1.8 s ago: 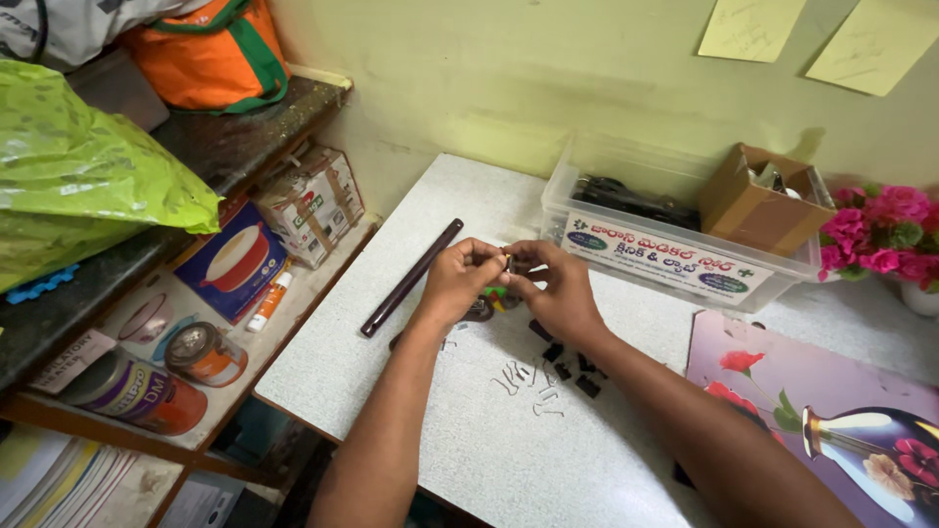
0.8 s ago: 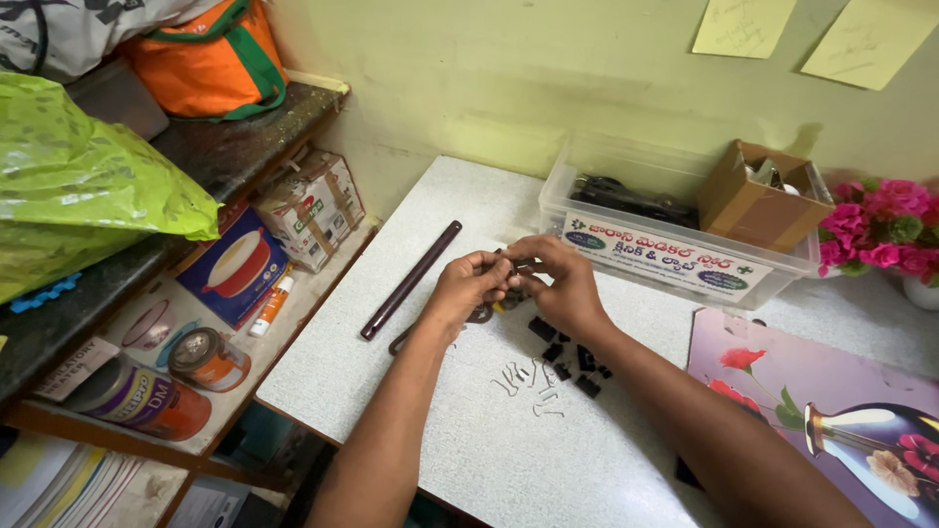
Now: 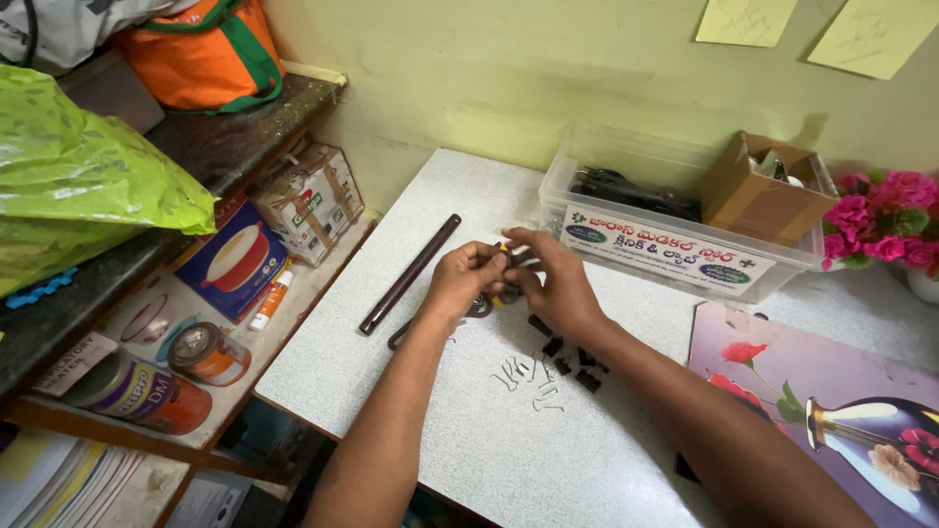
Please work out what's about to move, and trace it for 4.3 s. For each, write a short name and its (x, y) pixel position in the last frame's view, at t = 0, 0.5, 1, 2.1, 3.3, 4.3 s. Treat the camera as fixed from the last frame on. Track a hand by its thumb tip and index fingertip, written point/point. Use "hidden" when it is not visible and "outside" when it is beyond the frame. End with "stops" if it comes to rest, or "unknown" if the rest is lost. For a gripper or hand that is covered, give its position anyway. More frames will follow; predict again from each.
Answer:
left hand: (504, 256)/(506, 258) (504, 256)/(505, 262) (503, 257)/(505, 260) (506, 259)/(506, 241) (508, 253)/(500, 243) (503, 246)/(512, 231)
right hand: (509, 270)/(500, 229) (515, 266)/(528, 224) (509, 277)/(500, 244) (516, 264)/(517, 233) (522, 261)/(515, 234) (522, 258)/(505, 241)

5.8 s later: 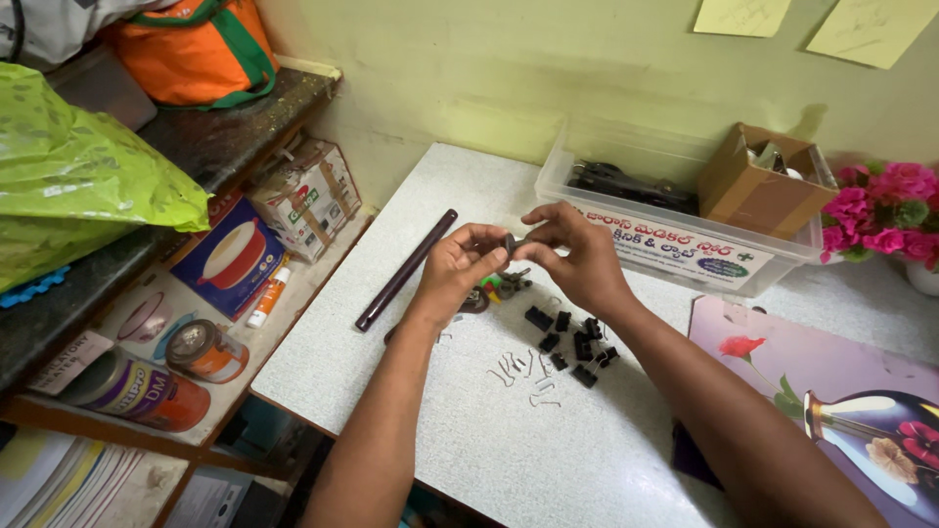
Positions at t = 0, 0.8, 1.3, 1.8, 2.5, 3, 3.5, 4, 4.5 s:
metal bolt with round washer: (508, 245) (506, 245) (507, 245) (498, 251) (497, 263) (502, 257) (507, 251) (512, 245) (507, 239)
left hand: (504, 253)/(505, 237) (500, 253)/(498, 244) (498, 243)/(501, 238) (492, 233)/(498, 249) (488, 234)/(496, 263) (488, 232)/(488, 258) (488, 233)/(487, 269) (511, 252)/(507, 237) (513, 246)/(509, 234)
right hand: (521, 249)/(532, 220) (509, 266)/(510, 235) (510, 262)/(512, 233) (504, 267)/(506, 235) (496, 286)/(500, 253) (497, 253)/(497, 258) (499, 284)/(497, 257) (514, 250)/(515, 238) (511, 255)/(519, 231)

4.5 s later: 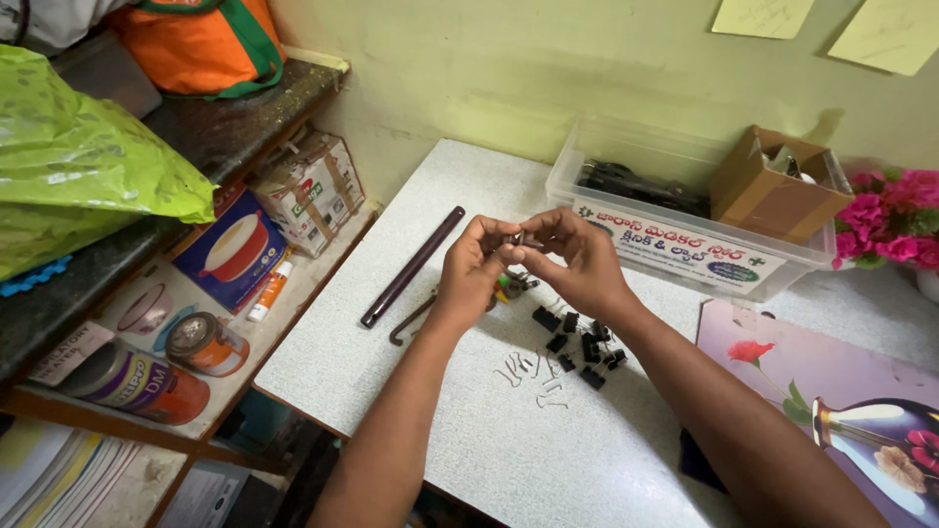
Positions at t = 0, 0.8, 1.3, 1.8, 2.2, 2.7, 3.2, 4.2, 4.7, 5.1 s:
left hand: (520, 245)/(517, 233) (489, 226)/(511, 246) (496, 234)/(506, 240) (516, 253)/(510, 234) (514, 244)/(511, 236) (504, 239)/(507, 235) (503, 239)/(505, 236) (507, 239)/(507, 242) (511, 243)/(511, 246) (490, 231)/(501, 239)
right hand: (518, 255)/(527, 229) (502, 289)/(519, 236) (498, 271)/(513, 230) (517, 260)/(520, 228) (517, 260)/(524, 225) (511, 267)/(521, 219) (514, 266)/(512, 226) (509, 268)/(524, 210) (523, 244)/(519, 231) (512, 257)/(517, 234)

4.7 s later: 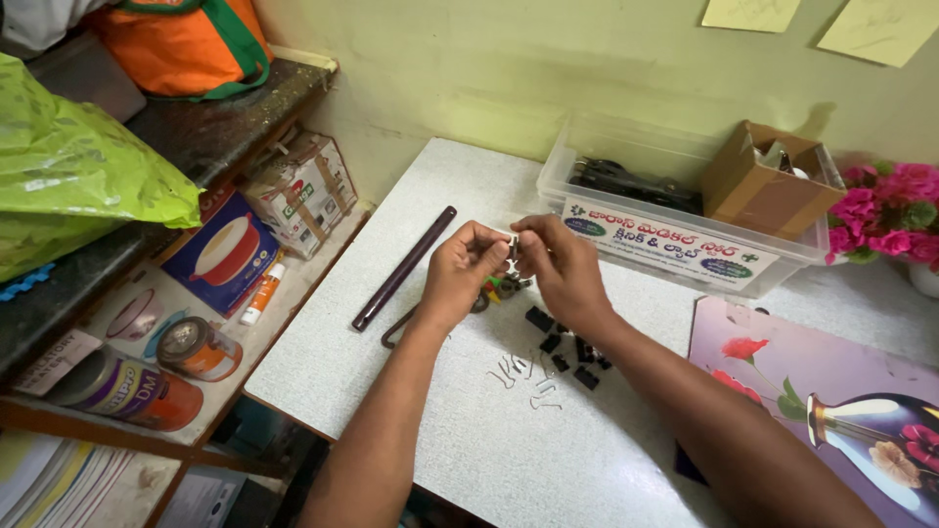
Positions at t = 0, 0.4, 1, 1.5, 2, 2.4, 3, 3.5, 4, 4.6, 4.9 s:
metal bolt with round washer: (514, 245) (498, 242) (504, 244) (506, 240) (504, 240) (503, 242) (509, 242) (509, 248) (507, 243) (486, 228) (419, 221)
left hand: (504, 242)/(504, 246) (483, 230)/(494, 238) (503, 252)/(494, 242) (511, 256)/(491, 224) (509, 251)/(503, 234) (511, 255)/(501, 231) (501, 255)/(501, 254) (496, 252)/(492, 248) (503, 252)/(500, 232) (486, 227)/(488, 217) (400, 213)/(422, 207)
right hand: (517, 243)/(513, 230) (505, 257)/(509, 233) (508, 260)/(511, 240) (516, 252)/(516, 231) (516, 251)/(518, 236) (515, 251)/(514, 232) (519, 256)/(522, 246) (520, 254)/(525, 246) (519, 251)/(521, 241) (526, 234)/(521, 231) (590, 183)/(580, 208)

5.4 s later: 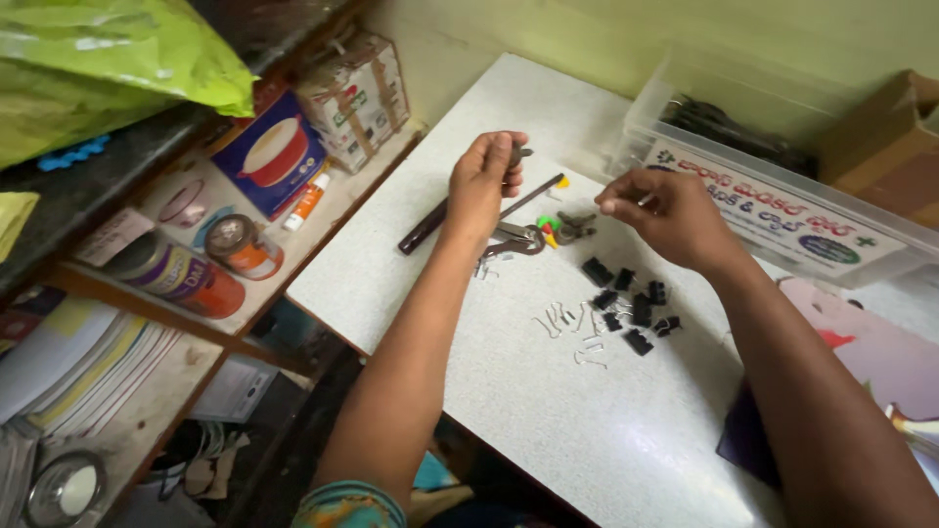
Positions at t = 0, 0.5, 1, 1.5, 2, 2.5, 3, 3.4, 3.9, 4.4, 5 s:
metal bolt with round washer: (516, 153) (525, 171) (535, 218) hidden hidden hidden hidden hidden hidden hidden hidden
silver nail clipper: (512, 233) (512, 233) (520, 235) (527, 237) (570, 219) (568, 188) (582, 224) (583, 224) (577, 210) (569, 190) (555, 190)
left hand: (504, 135)/(524, 143) (530, 175)/(546, 162) (530, 212)/(547, 214) (518, 246)/(518, 228) (564, 187)/(562, 180) (541, 166)/(542, 162) (575, 198)/(579, 190) (573, 198)/(577, 196) (569, 196)/(574, 183) (575, 203)/(593, 175) (541, 197)/(593, 129)
right hand: (605, 206)/(606, 201) (560, 264)/(558, 221) (574, 254)/(589, 245) (568, 252)/(575, 242) (566, 230)/(567, 221) (576, 226)/(570, 192) (623, 175)/(627, 161) (698, 135)/(644, 140) (669, 140)/(620, 198) (592, 194)/(604, 189) (571, 212)/(567, 199)

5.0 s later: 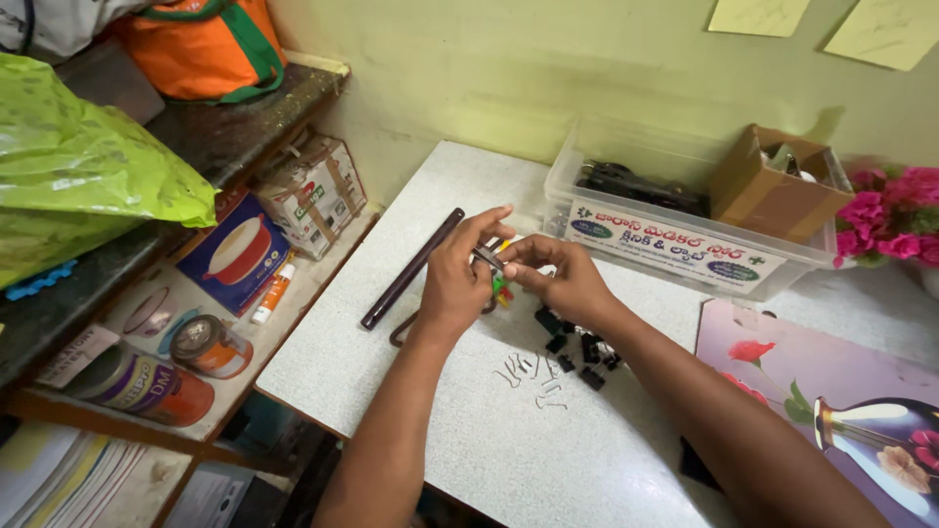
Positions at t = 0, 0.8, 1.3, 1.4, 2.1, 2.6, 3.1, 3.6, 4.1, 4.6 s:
silver nail clipper: (489, 257) (501, 240) (509, 251) (518, 261) (524, 321) (493, 314) (482, 321) stops
dark maroon tube: (412, 268) (412, 268) (412, 268) (412, 268) (426, 268) (457, 288) (442, 293) stops
brown hooked spanner: (411, 318) (411, 318) (411, 318) (411, 318) (411, 318) (444, 334) (436, 330) stops
bunch of black binder clips: (578, 345) (578, 345) (578, 345) (578, 345) (584, 348) (519, 326) (517, 210) (512, 326) stops
bunch of colourful push pins: (500, 289) (500, 289) (500, 289) (500, 289) (500, 289) (499, 235) (496, 160) (490, 281) stops
left hand: (476, 264)/(505, 204) (519, 249)/(520, 230) (501, 262)/(509, 240) (508, 269)/(519, 255) (449, 303)/(425, 249) (458, 294)/(462, 265) (666, 387)/(686, 343) (626, 289)/(663, 254) (648, 307)/(671, 273) (602, 314)/(618, 281)
right hand: (506, 273)/(502, 262) (514, 258)/(517, 257) (548, 284)/(556, 280) (550, 310)/(557, 299) (609, 341)/(634, 298) (503, 282)/(525, 248) (531, 146)/(529, 131) (524, 266)/(528, 258) (519, 265)/(526, 259) (520, 262)/(521, 260)

